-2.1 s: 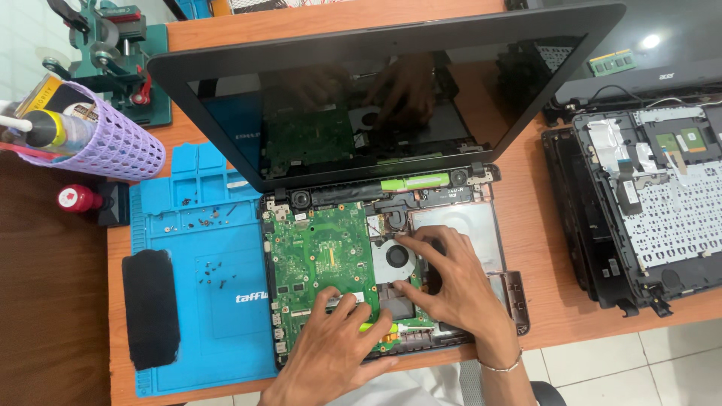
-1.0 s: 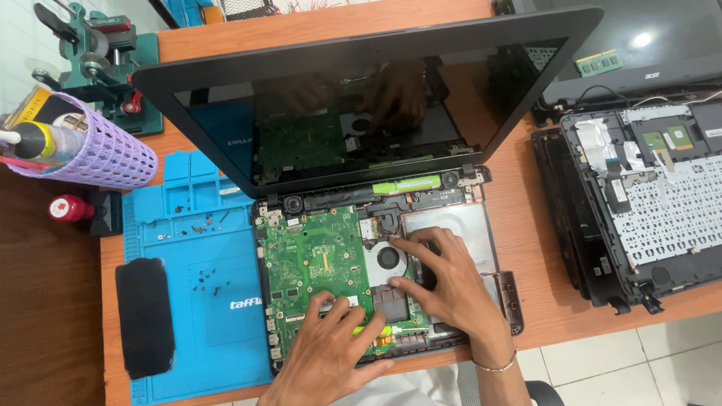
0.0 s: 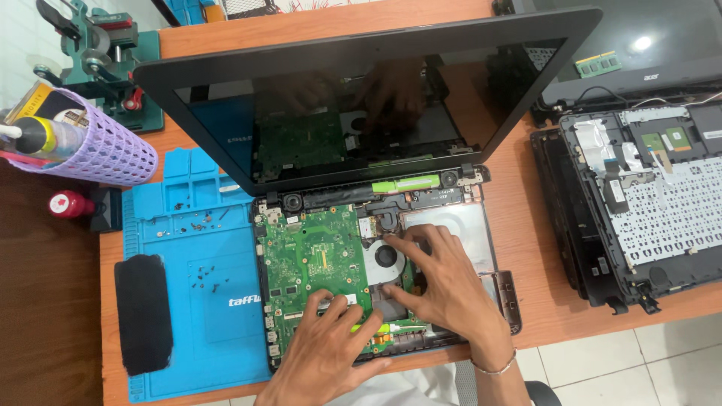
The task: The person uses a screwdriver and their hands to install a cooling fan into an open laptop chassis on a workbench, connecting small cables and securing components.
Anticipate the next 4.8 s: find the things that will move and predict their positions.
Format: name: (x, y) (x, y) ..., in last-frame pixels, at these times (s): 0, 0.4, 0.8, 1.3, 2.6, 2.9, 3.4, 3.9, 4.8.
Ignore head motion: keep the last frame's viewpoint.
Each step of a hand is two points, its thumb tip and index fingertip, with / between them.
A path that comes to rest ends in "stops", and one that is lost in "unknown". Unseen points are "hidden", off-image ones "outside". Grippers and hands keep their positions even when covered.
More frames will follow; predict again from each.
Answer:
lime green screwdriver: (377, 328) (377, 329) (378, 330) (378, 330) (379, 327) (378, 328) (366, 333) (357, 305) (355, 275)
left hand: (387, 366)/(375, 319) (387, 366)/(375, 319) (388, 368)/(376, 321) (387, 367)/(377, 319) (389, 365)/(376, 320) (389, 359)/(374, 306) (370, 342)/(364, 297) (363, 314)/(360, 270) (354, 281)/(355, 244)

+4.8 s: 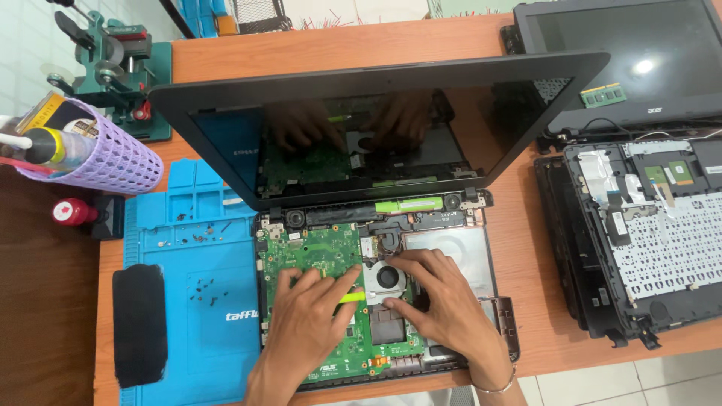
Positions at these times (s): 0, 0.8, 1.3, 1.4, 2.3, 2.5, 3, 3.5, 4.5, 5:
lime green screwdriver: (354, 297) (354, 279) (342, 277) (341, 274) (329, 285) (329, 286) (326, 285) (337, 295) (342, 299) (341, 302)
left hand: (354, 303)/(356, 266) (347, 283)/(361, 253) (337, 279)/(343, 245) (337, 278)/(343, 246) (329, 290)/(336, 262) (328, 290)/(335, 262) (326, 292)/(331, 263) (342, 303)/(342, 272) (351, 309)/(349, 283) (349, 311)/(348, 284)
right hand: (386, 306)/(391, 261) (386, 303)/(386, 256) (386, 304)/(383, 254) (386, 305)/(383, 255) (385, 311)/(392, 243) (387, 314)/(391, 245) (389, 314)/(393, 245) (388, 315)/(390, 258) (395, 311)/(403, 253) (398, 313)/(401, 258)

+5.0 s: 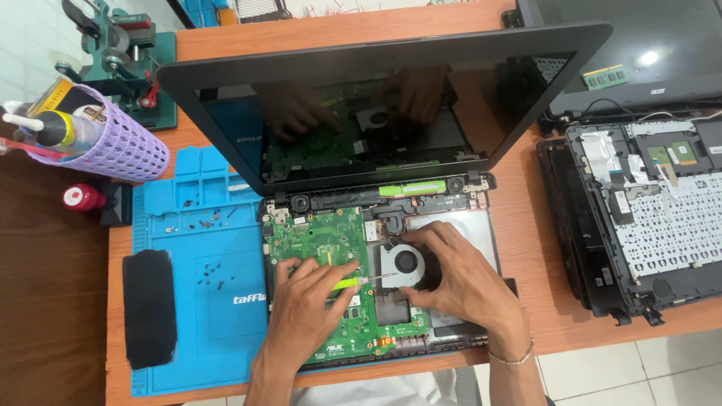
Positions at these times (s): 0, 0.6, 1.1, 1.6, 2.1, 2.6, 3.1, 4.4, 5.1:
lime green screwdriver: (347, 283) (344, 281) (344, 282) (346, 281) (344, 281) (343, 281) (344, 279) (355, 267) (355, 264)
left hand: (355, 292)/(354, 265) (357, 289)/(355, 268) (359, 289)/(355, 268) (362, 289)/(355, 268) (360, 287)/(353, 269) (351, 287)/(354, 266) (351, 286)/(352, 266) (372, 275)/(350, 259) (372, 271)/(348, 256)
right hand: (404, 293)/(406, 239) (394, 293)/(397, 238) (394, 293)/(394, 237) (393, 293)/(392, 242) (393, 293)/(390, 242) (393, 294)/(388, 240) (393, 294)/(389, 239) (393, 292)/(395, 244) (411, 268)/(396, 245)

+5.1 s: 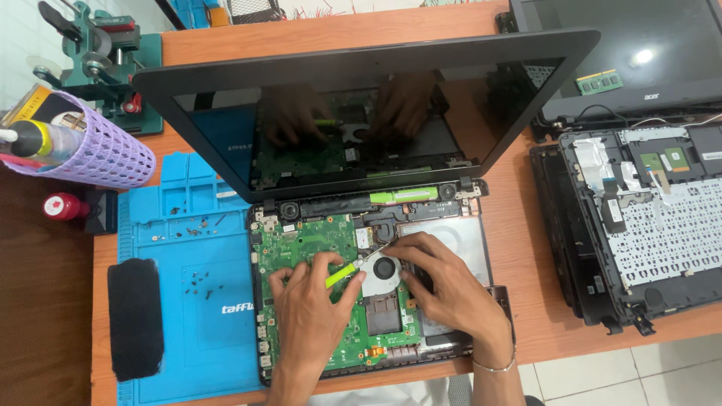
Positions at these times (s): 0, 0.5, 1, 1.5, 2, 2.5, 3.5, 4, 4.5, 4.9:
lime green screwdriver: (345, 272) (317, 263) (225, 288) (222, 295) (228, 288) (235, 286) stops
left hand: (362, 279)/(338, 263) (310, 272)/(313, 264) (232, 294)/(222, 288) (224, 297)/(219, 295) (235, 296)/(222, 293) (241, 292)/(230, 294) (325, 271)/(329, 256) (315, 275)/(323, 264) stops
right hand: (402, 276)/(386, 253) (384, 292)/(374, 260) (373, 284)/(373, 260) (356, 280)/(352, 251) (368, 271)/(367, 247) (358, 269)/(360, 247) (358, 257)/(354, 250) stops

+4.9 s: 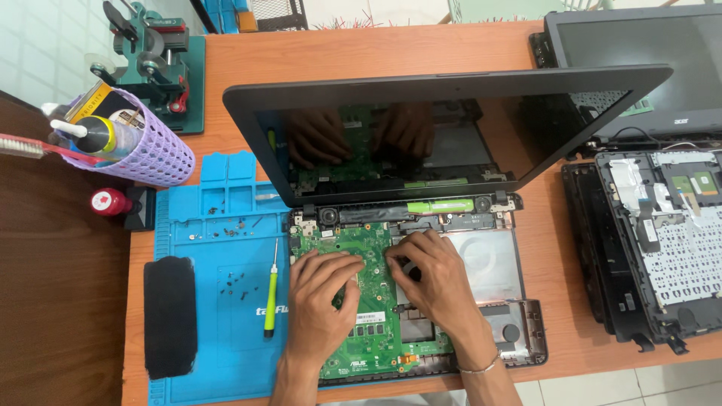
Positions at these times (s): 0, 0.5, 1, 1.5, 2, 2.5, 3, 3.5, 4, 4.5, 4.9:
left hand: (352, 276)/(360, 267) (352, 276)/(360, 267) (352, 277)/(360, 268) (352, 278)/(359, 269) (352, 276)/(359, 269) (352, 278)/(359, 269) (352, 277)/(359, 268) (389, 292)/(395, 258) (397, 289)/(400, 257) (399, 288)/(401, 258) (403, 293)/(400, 260)
right hand: (390, 264)/(391, 255) (390, 267)/(389, 254) (391, 265)/(390, 254) (390, 267)/(390, 257) (389, 265)/(389, 255) (389, 266)/(389, 255) (389, 266)/(389, 255) (422, 297)/(424, 275) (418, 307)/(426, 274) stops

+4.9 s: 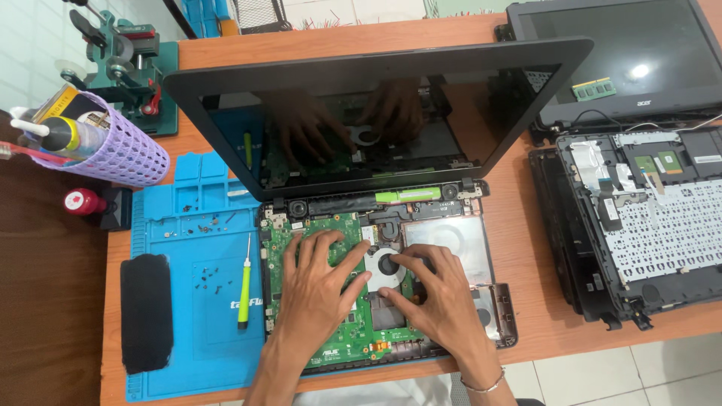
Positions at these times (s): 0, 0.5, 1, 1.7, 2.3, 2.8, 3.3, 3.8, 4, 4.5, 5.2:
silver laptop cooling fan: (385, 270) (387, 270) (387, 269) (388, 267) (383, 269) (385, 267) (386, 267) (386, 267) (386, 269) (383, 270) (371, 264)
left hand: (367, 278)/(364, 246) (365, 280)/(359, 244) (369, 288)/(360, 249) (372, 293)/(366, 261) (386, 299)/(381, 262) (391, 297)/(394, 273) (390, 294)/(392, 264) (379, 295)/(368, 248) (377, 290)/(364, 244) (384, 301)/(371, 278) (364, 286)/(355, 280)
right hand: (384, 294)/(394, 259) (393, 290)/(400, 260) (403, 302)/(409, 257) (405, 291)/(411, 260) (406, 286)/(409, 263) (408, 284)/(417, 258) (407, 282)/(413, 261) (402, 286)/(409, 258) (401, 287)/(408, 260) (405, 289)/(401, 248) (386, 289)/(387, 255)

